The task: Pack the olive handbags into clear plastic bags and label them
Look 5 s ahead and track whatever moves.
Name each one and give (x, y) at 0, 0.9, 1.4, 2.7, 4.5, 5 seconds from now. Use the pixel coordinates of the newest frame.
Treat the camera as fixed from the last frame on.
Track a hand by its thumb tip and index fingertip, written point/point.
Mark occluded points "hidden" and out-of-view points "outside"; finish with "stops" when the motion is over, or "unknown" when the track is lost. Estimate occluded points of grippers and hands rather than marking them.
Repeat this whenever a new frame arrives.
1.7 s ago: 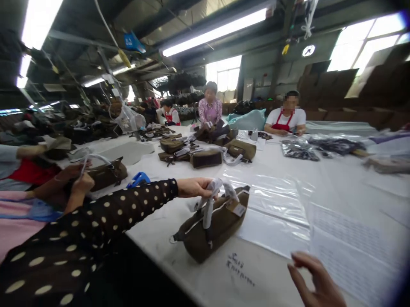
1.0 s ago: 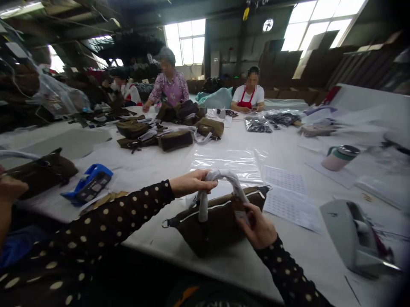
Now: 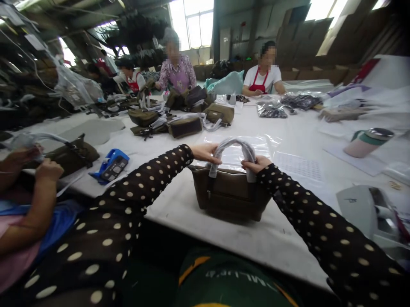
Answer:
olive handbag: (231, 189) (238, 206) (237, 204) (234, 196) (236, 193) (234, 198)
left hand: (223, 162)/(226, 154) (217, 246)/(222, 250) (213, 244)/(221, 239) (220, 171)/(221, 173) (218, 166)/(218, 170) (216, 167)/(217, 170)
right hand: (242, 160)/(244, 165) (253, 249)/(253, 253) (260, 243)/(252, 240) (245, 191)/(249, 177) unknown

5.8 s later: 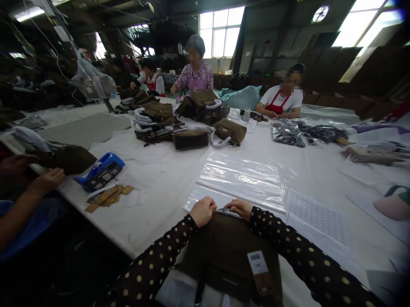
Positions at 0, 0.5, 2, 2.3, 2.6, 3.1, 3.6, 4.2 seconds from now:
olive handbag: (231, 256) (231, 256) (233, 258) (233, 258) (233, 258) (235, 254) (231, 249) (228, 247)

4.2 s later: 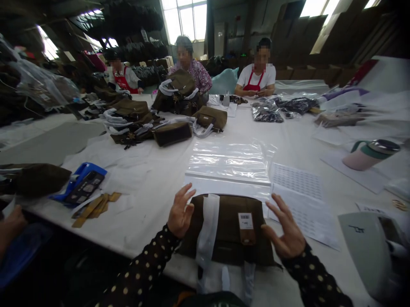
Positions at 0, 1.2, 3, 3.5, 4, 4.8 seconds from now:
olive handbag: (225, 230) (225, 230) (224, 232) (224, 232) (225, 234) (222, 216)
clear plastic bag: (229, 171) (225, 166) (222, 223) (226, 224) (233, 226) (230, 212)
left hand: (191, 201)/(194, 188) (209, 185)/(209, 185) (174, 240)/(179, 229) unknown
right hand: (265, 221)/(266, 201) (238, 181)/(239, 183) unknown

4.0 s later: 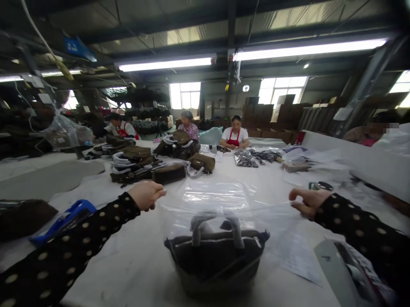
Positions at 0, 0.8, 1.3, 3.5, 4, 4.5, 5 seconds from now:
olive handbag: (216, 260) (214, 242) (213, 244) (209, 238) (216, 241) (213, 208) (214, 254)
clear plastic bag: (221, 240) (218, 229) (217, 228) (211, 219) (215, 227) (218, 214) (218, 280)
left hand: (166, 189)/(164, 196) (171, 186)/(168, 188) (167, 183)/(166, 186) (147, 171)/(148, 171) (167, 191)/(170, 192) (166, 204)/(169, 211) (176, 283)/(176, 279)
right hand: (291, 198)/(294, 200) (284, 196)/(281, 198) (277, 199)/(276, 194) unknown

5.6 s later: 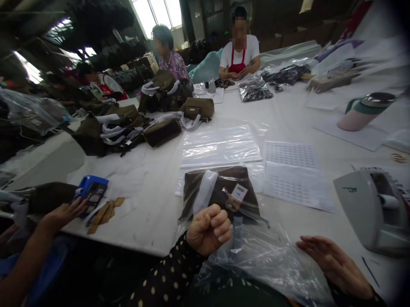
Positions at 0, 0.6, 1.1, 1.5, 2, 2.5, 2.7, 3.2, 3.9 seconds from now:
white sheet of labels: (297, 186) (297, 186) (290, 182) (293, 181) (290, 182) (293, 180) (292, 180) (294, 180) (303, 180)
small white label sticker: hidden hidden hidden hidden hidden hidden hidden (305, 193) (296, 179)
left hand: (209, 218)/(209, 220) (294, 170)/(287, 175) unknown
right hand: (325, 255)/(313, 239) (324, 214)/(321, 214) (318, 197)/(318, 190) (318, 202)/(320, 199) (312, 199)/(313, 201) (313, 201)/(306, 189) (311, 200)/(303, 186) (311, 201)/(302, 186) (321, 196)/(318, 189)

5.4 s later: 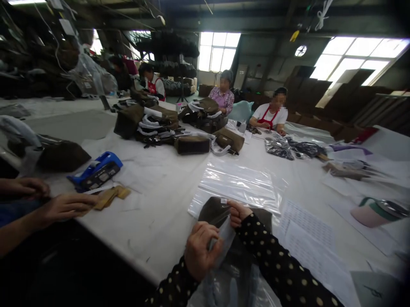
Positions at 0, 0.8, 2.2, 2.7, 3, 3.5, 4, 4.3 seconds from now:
olive handbag: (235, 230) (234, 230) (254, 234) (249, 241) (264, 250) (257, 250) (249, 198) (242, 218)
clear plastic bag: (235, 256) (231, 263) (274, 221) (247, 230) (255, 235) (251, 230) (250, 206) (239, 239)
left hand: (219, 238)/(221, 241) (213, 214)/(218, 213) (148, 236)/(176, 206) (210, 203)/(212, 184) (196, 183)/(198, 177) (197, 167)/(200, 171) (200, 203)/(201, 207) (199, 264)/(199, 268)
right hand: (227, 199)/(231, 206) (222, 202)/(220, 204) (300, 174)/(299, 174) (330, 242)/(327, 241) unknown

